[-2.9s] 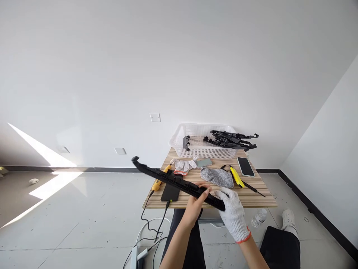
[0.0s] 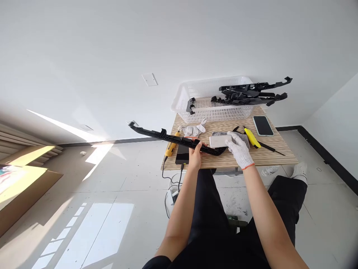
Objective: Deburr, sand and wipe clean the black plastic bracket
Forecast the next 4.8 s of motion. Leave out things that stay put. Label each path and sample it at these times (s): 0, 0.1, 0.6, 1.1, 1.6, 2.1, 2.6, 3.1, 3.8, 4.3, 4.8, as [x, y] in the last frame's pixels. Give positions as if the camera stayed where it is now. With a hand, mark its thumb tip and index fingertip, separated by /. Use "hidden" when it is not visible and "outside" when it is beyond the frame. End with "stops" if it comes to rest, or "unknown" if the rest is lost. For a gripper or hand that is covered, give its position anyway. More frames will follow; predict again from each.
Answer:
long black plastic bracket: [176, 140] [176, 140] [175, 139] [175, 139] [174, 139] [176, 141] [174, 141] [173, 139] [173, 139] [173, 139] [189, 135]
green and white sanding block: hidden [225, 140] [226, 146] [222, 153] [222, 154] [227, 138] [220, 149] [221, 152] [223, 152] [224, 150] [231, 148]

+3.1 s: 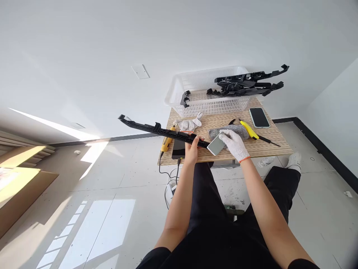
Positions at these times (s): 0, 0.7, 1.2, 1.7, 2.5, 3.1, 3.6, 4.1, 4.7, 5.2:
long black plastic bracket: [168, 133] [168, 133] [168, 133] [184, 129] [208, 121] [207, 119] [214, 110] [219, 109] [208, 107] [210, 107]
green and white sanding block: [217, 145] [218, 145] [220, 143] [227, 141] [229, 131] [219, 139] [221, 136] [217, 139] [204, 136] [207, 136]
right hand: [223, 133]/[222, 131] [222, 133]/[223, 130] [224, 133]/[223, 128] [230, 131]/[228, 129] [226, 134]/[233, 123] [217, 148]/[220, 128] [217, 142]/[225, 126] [217, 140]/[218, 144] [208, 135]/[210, 130] [212, 132]/[213, 128]

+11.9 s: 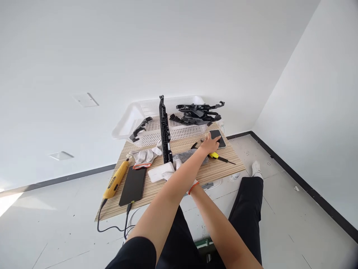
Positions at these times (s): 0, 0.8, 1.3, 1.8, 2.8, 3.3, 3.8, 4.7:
long black plastic bracket: [165, 133] [165, 133] [170, 140] [170, 140] [169, 140] [164, 140] [163, 140] [165, 144]
green and white sanding block: hidden hidden [162, 173] [167, 165] [166, 173] [165, 172] [160, 174] [173, 166]
left hand: [219, 142]/[219, 136] [206, 165]/[216, 157] [181, 191]/[171, 181] [173, 180]/[169, 170] [178, 185]/[174, 178] [177, 183]/[171, 177] [177, 183]/[171, 180] [170, 183]/[170, 180]

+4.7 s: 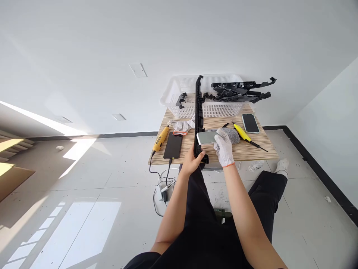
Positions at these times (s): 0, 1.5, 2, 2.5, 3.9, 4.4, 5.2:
long black plastic bracket: [199, 119] [201, 127] stops
left hand: [204, 151]/[202, 149] [207, 151]/[206, 145] [208, 151]/[207, 152] stops

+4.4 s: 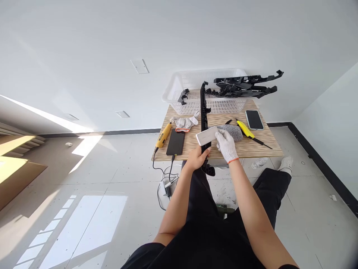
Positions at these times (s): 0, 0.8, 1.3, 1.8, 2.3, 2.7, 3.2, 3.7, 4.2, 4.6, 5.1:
green and white sanding block: [208, 135] [213, 132] [212, 131] [210, 134] [212, 135] [211, 136] [211, 136] [211, 136] [215, 136] [222, 128] [215, 132]
left hand: [210, 147]/[208, 152] [210, 147]/[208, 151] [210, 147]/[208, 150] [210, 147]/[208, 150] [210, 148]/[208, 150] [211, 148]/[209, 148] [211, 148]/[209, 148] [211, 149]/[209, 152] [211, 150]/[209, 145] [209, 147]/[209, 145] [207, 145]/[206, 141]
right hand: [217, 131]/[216, 130] [221, 130]/[220, 129] [217, 133]/[219, 126] [219, 133]/[219, 135] [218, 132]/[215, 125] [219, 131]/[216, 125] [219, 131]/[217, 126] [218, 133]/[215, 128] [220, 131]/[220, 125] [219, 133]/[227, 123] [217, 131]/[217, 136]

